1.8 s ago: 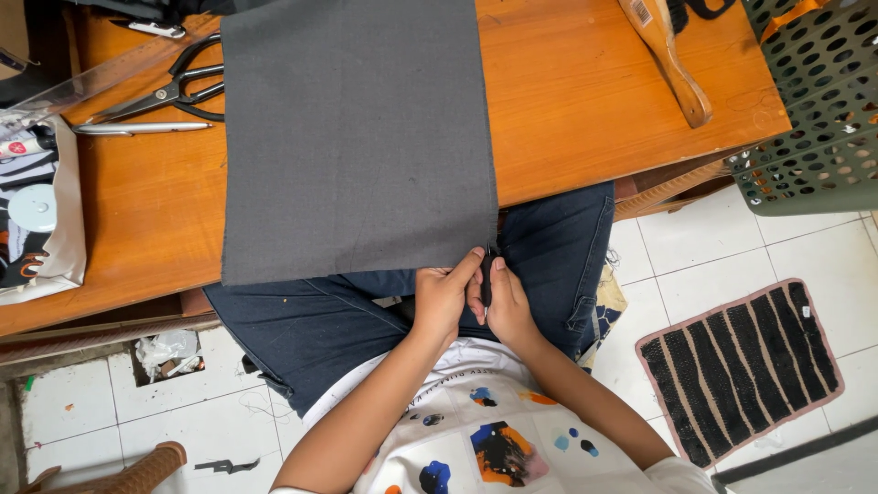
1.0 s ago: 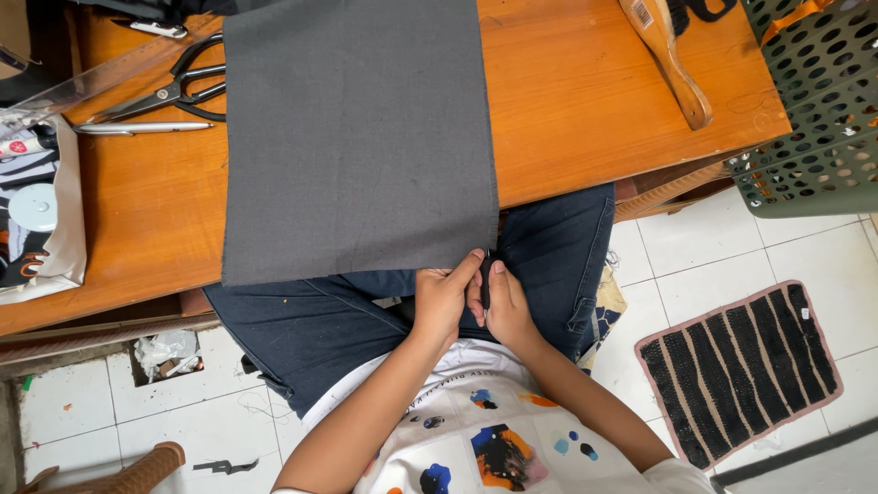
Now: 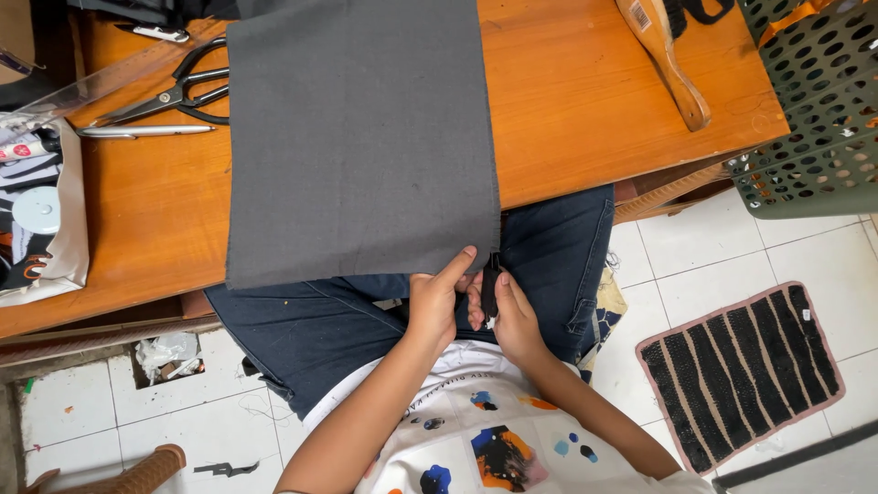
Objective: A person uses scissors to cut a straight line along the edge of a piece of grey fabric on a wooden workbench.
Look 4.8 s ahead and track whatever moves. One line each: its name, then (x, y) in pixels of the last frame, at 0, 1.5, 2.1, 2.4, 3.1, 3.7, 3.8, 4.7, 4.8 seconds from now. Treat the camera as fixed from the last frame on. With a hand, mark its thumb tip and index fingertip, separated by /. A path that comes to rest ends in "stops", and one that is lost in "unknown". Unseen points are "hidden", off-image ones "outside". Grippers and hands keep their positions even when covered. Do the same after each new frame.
left hand: (476, 249)/(467, 277) (486, 258)/(478, 264) (488, 262)/(483, 271) (486, 263)/(480, 270) (486, 262)/(481, 272) stops

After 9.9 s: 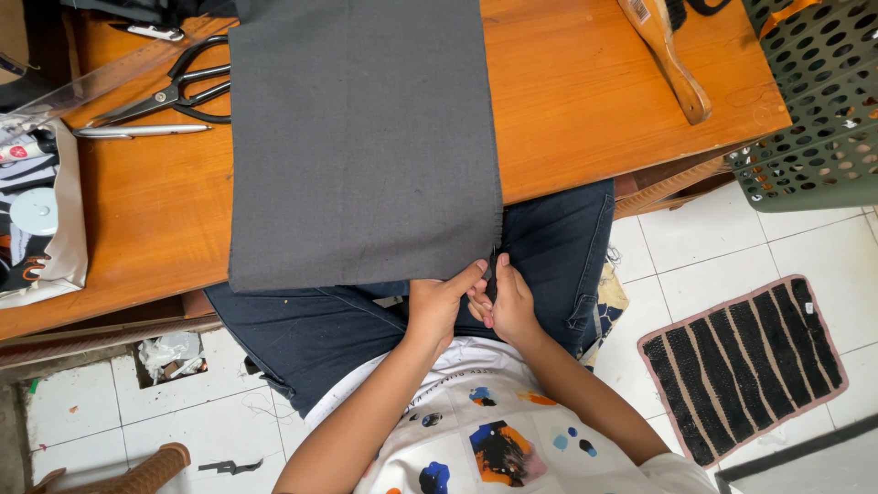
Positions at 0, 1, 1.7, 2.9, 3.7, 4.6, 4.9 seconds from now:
grey fabric piece: (362, 136) (363, 137) (363, 137) (369, 117) stops
thread snips with black padded grip: (492, 279) (493, 280) (493, 279) (494, 334) (446, 313) (188, 213) (197, 188)
black and white thread snips: (150, 30) (150, 30) (150, 30) (150, 30) (150, 30) (150, 30) (129, 14)
left hand: (489, 265)/(484, 272) (489, 264)/(484, 273) (489, 265)/(484, 272) (474, 313)/(468, 321) (420, 307)/(428, 283) (160, 213)/(164, 189) (187, 190)/(168, 163)
right hand: (507, 254)/(476, 291) (508, 258)/(476, 295) (508, 257)/(476, 295) (505, 301)/(471, 348) (440, 316)/(423, 317) (121, 42)/(122, 32) (164, 9)/(167, 29)

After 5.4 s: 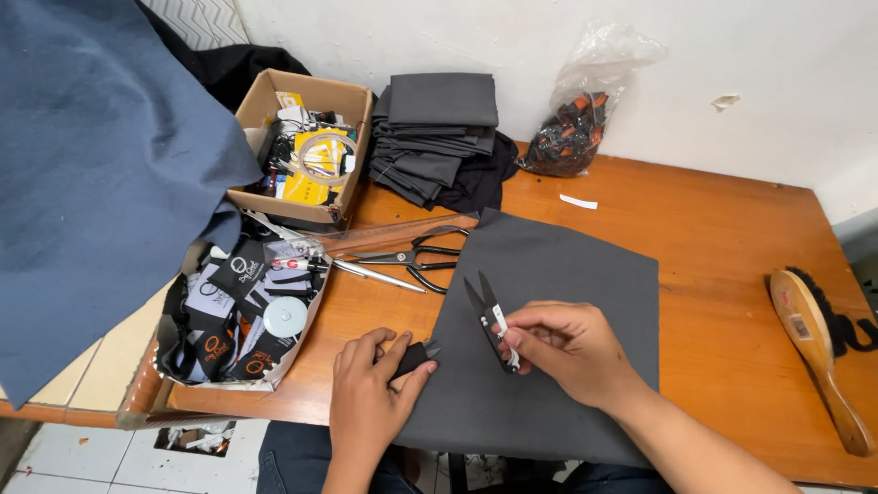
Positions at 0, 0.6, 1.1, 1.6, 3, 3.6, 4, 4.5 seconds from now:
grey fabric piece: (542, 329) (542, 329) (542, 329) (507, 326) (520, 340) stops
black and white thread snips: (495, 324) (515, 377) (545, 392) outside outside stops
left hand: (431, 366)/(410, 337) (521, 392)/(517, 354) (562, 412)/(564, 416) outside/(565, 460) outside outside outside outside
right hand: (508, 335)/(495, 339) (535, 401)/(541, 391) (565, 417)/(564, 372) outside outside outside outside outside

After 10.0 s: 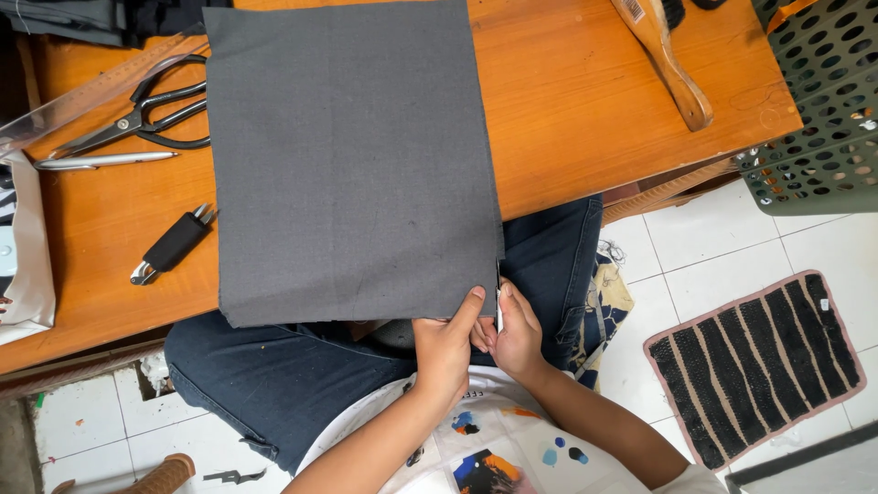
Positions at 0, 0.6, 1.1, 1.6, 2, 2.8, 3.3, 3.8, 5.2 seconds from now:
black and white thread snips: (499, 298) (500, 295) (498, 293) (498, 293) (499, 299) (499, 298) (500, 299) (499, 301) (495, 125)
left hand: (483, 290)/(488, 321) (484, 291)/(489, 318) (484, 295)/(486, 311) (484, 294)/(485, 308) (486, 298)/(483, 300) (484, 298)/(471, 288) (480, 296)/(472, 290) (477, 294)/(471, 291) (210, 348)/(205, 340)
right hand: (505, 288)/(472, 301) (506, 285)/(475, 304) (505, 287)/(477, 308) (503, 287)/(476, 308) (504, 288)/(478, 309) (503, 287)/(479, 311) (503, 289)/(477, 310) (504, 288)/(477, 308) (479, 135)/(510, 136)

